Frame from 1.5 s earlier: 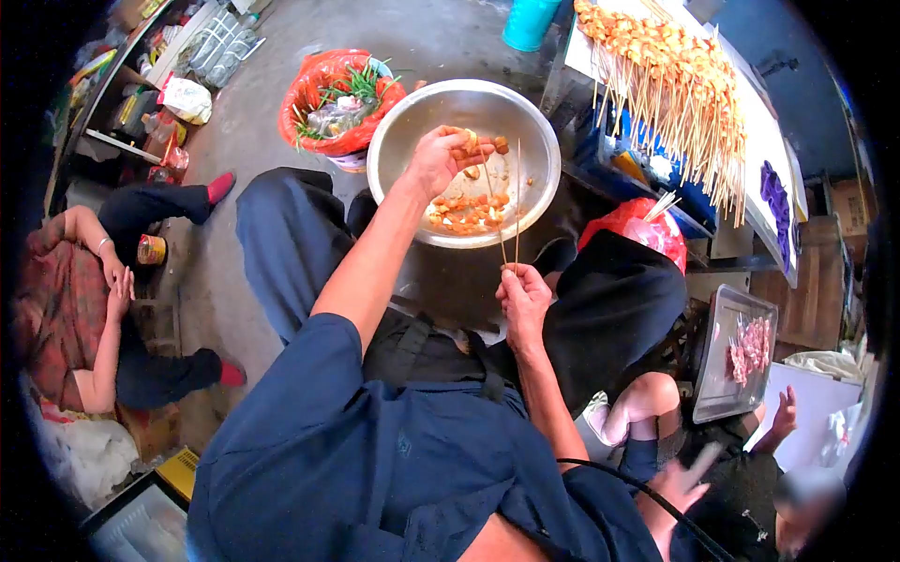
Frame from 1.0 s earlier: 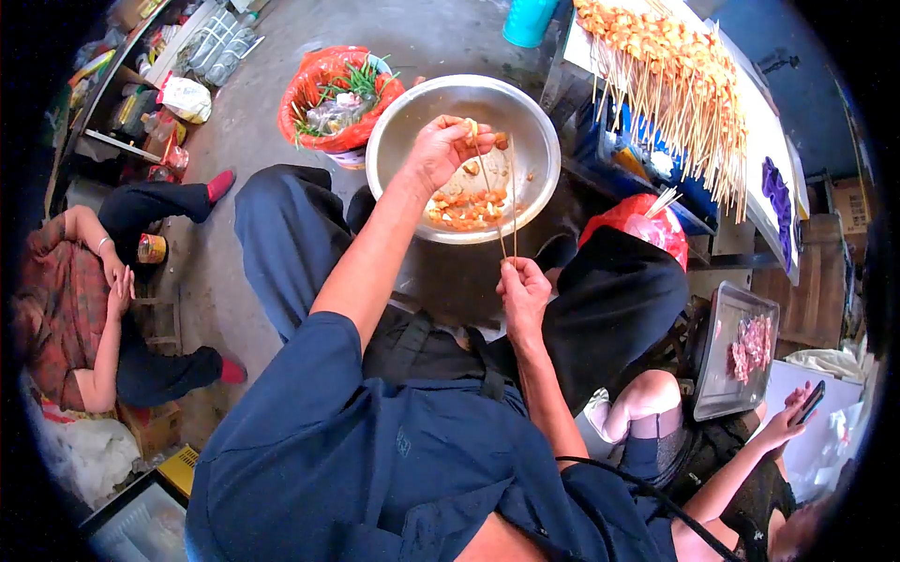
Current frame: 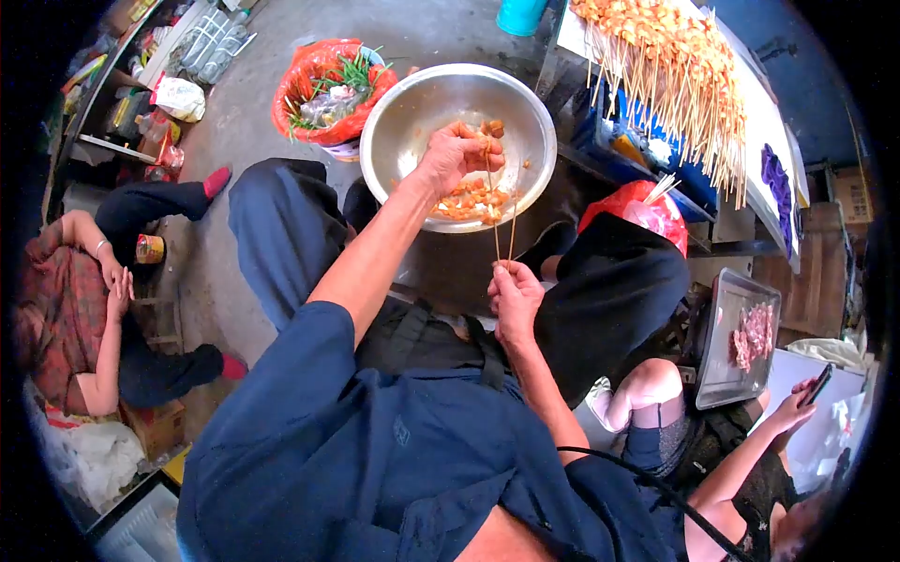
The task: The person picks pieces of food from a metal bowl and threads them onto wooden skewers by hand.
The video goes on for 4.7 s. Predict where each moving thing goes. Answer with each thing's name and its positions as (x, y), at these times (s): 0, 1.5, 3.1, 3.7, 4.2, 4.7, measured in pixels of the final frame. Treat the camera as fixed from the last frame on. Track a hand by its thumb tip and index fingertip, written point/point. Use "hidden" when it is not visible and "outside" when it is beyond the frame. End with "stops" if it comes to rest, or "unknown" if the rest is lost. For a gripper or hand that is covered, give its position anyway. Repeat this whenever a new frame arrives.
wooden skewer: (492, 201) (522, 194) (490, 188) stops
wooden skewer: (516, 200) (549, 189) (515, 190) stops
marinated food piece: (485, 152) (522, 166) hidden hidden hidden hidden
left hand: (486, 139)/(478, 137) (469, 156)/(468, 147) (477, 121)/(478, 118) (465, 116)/(470, 109) (467, 118)/(475, 113) (471, 115)/(481, 107)
right hand: (499, 267)/(496, 266) (518, 246)/(515, 247) (499, 254)/(495, 257) stops

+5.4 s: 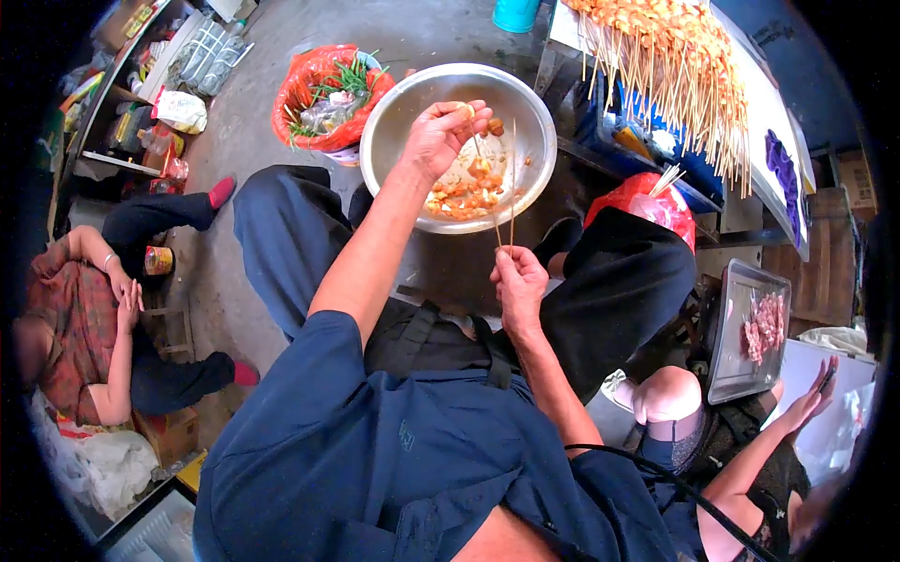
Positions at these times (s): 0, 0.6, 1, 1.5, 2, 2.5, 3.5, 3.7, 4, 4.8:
wooden skewer: (486, 187) (486, 189) (487, 195) (495, 195) (483, 174) (518, 133) (757, 115) hidden hidden hidden
wooden skewer: (511, 185) (511, 186) (512, 192) (516, 192) (505, 183) (550, 160) (760, 116) (792, 115) (556, 131) (502, 185)
marinated food piece: (465, 111) (464, 118) (471, 132) (490, 152) (474, 130) (504, 71) hidden hidden hidden hidden
left hand: (464, 110)/(463, 108) (464, 116)/(463, 113) (475, 129)/(476, 124) (492, 144)/(488, 141) (475, 124)/(466, 118) (455, 90)/(461, 83) (459, 109)/(461, 106) (437, 103)/(437, 101) (423, 156)/(427, 150) (455, 165)/(456, 156)

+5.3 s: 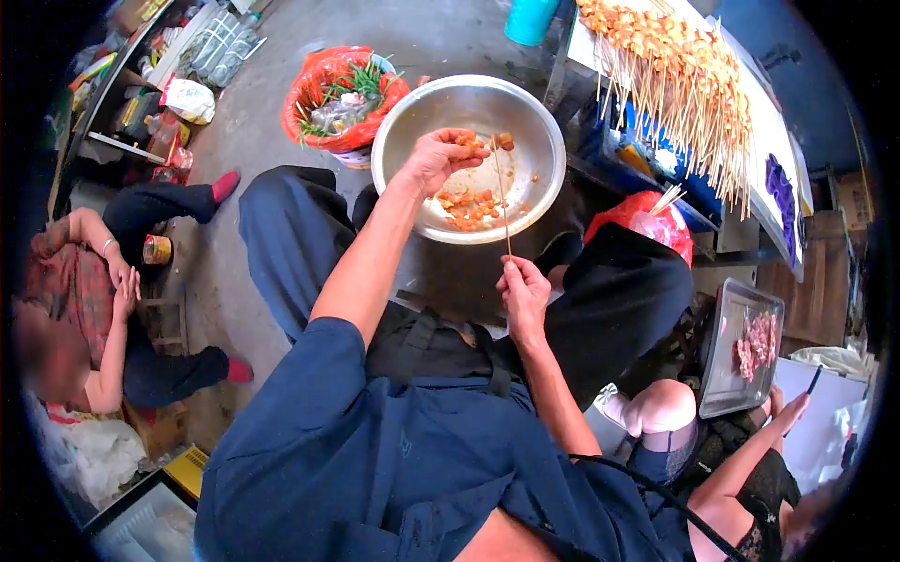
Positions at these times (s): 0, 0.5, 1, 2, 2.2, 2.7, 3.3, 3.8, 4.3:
wooden skewer: (502, 198) (497, 198) (495, 201) (495, 200) (493, 199) (492, 200) (487, 200) (488, 210) (517, 192)
marinated food piece: (470, 142) (470, 143) (472, 139) (475, 139) (472, 136) (473, 131) (472, 130) (479, 146) (513, 185)
left hand: (470, 146)/(473, 138) (469, 144)/(476, 135) (473, 136)/(479, 127) (474, 139)/(485, 128) (477, 134)/(484, 127) (475, 128)/(480, 123) (475, 130)/(478, 126) (483, 146)/(484, 141) (524, 186)/(516, 181)
right hand: (509, 263)/(502, 260) (505, 263)/(498, 260) (504, 263)/(498, 260) (504, 264)/(497, 263) (503, 263)/(496, 261) (503, 265)/(496, 263) (496, 266)/(490, 263) (494, 274)/(487, 271) (506, 250)/(498, 247)

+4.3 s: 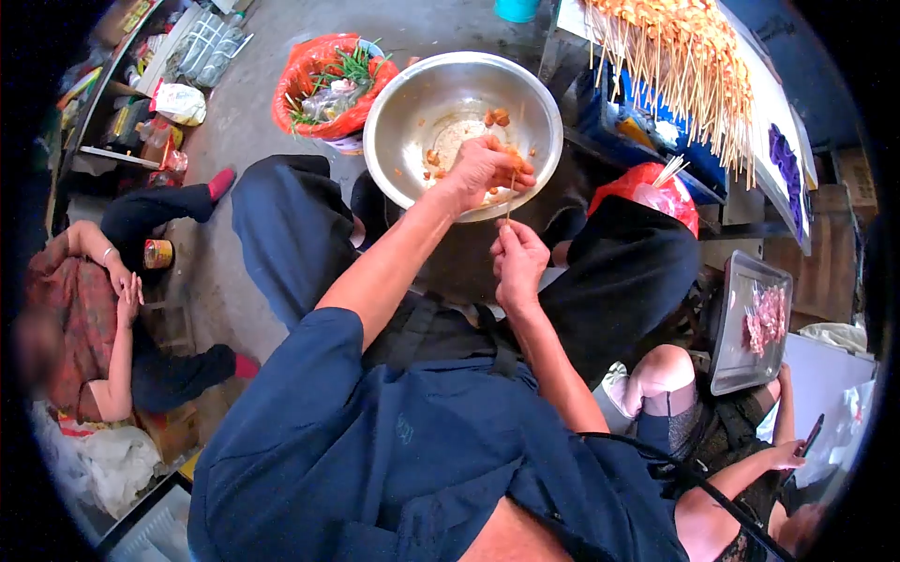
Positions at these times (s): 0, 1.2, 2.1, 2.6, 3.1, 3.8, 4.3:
marinated food piece: (509, 159) (518, 182) (519, 182) (517, 181) (517, 182) (515, 185) (507, 188)
marinated food piece: hidden hidden hidden hidden hidden (466, 158) (455, 140)
left hand: (520, 159)/(511, 155) (462, 177)/(463, 168) (470, 192)/(466, 183) (448, 162)/(450, 154) (452, 199)/(454, 191) (468, 150)/(466, 147) (458, 140)/(459, 131)

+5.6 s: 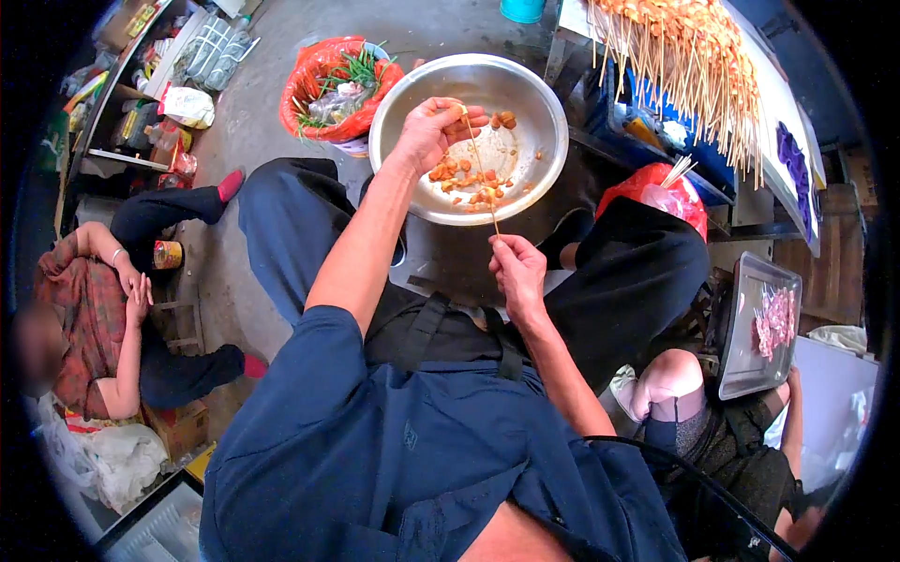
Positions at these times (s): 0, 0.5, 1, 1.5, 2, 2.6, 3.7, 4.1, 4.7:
wooden skewer: hidden (479, 172) (482, 178) (498, 176) (519, 169) (516, 171) (475, 174) stops
marinated food piece: hidden (485, 194) (486, 197) (498, 192) (520, 185) (518, 189) (481, 195) stops
marinated food piece: (460, 111) (455, 106) (467, 120) (497, 151) (518, 155) (515, 159) hidden hidden hidden
left hand: (460, 107)/(458, 105) (456, 106)/(455, 106) (466, 117)/(463, 117) (497, 142)/(497, 141) (475, 138)/(472, 134) (453, 160)/(450, 156) (448, 103)/(450, 101) (457, 110)/(447, 108) (464, 111)/(453, 111)

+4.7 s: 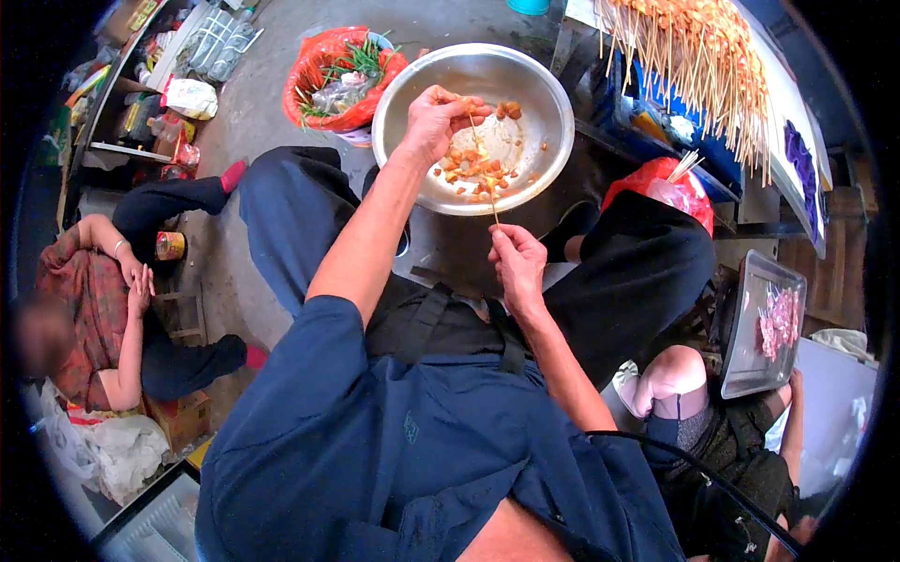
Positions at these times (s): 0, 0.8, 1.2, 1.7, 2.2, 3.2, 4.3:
wooden skewer: (484, 166) (504, 160) (511, 155) (529, 153) (533, 156) (527, 158) (504, 163)
marinated food piece: (488, 184) (504, 178) (511, 172) (528, 169) (533, 175) (527, 174) (506, 181)
marinated food piece: (468, 107) (503, 133) (511, 144) (529, 142) (534, 147) (527, 146) (502, 150)
marinated food piece: hidden hidden hidden (503, 111) (503, 111) (512, 112) (482, 100)
left hand: (469, 101)/(458, 100) (501, 129)/(493, 127) (515, 141)/(504, 137) (489, 108)/(483, 102) (488, 167)/(495, 164) (510, 114)/(502, 107) (480, 96)/(478, 92)
right hand: (497, 232)/(490, 231) (506, 227)/(498, 226) (511, 218)/(503, 218) (524, 213)/(518, 214) (528, 219)/(521, 219) (526, 221)/(519, 220) (511, 229)/(506, 228)

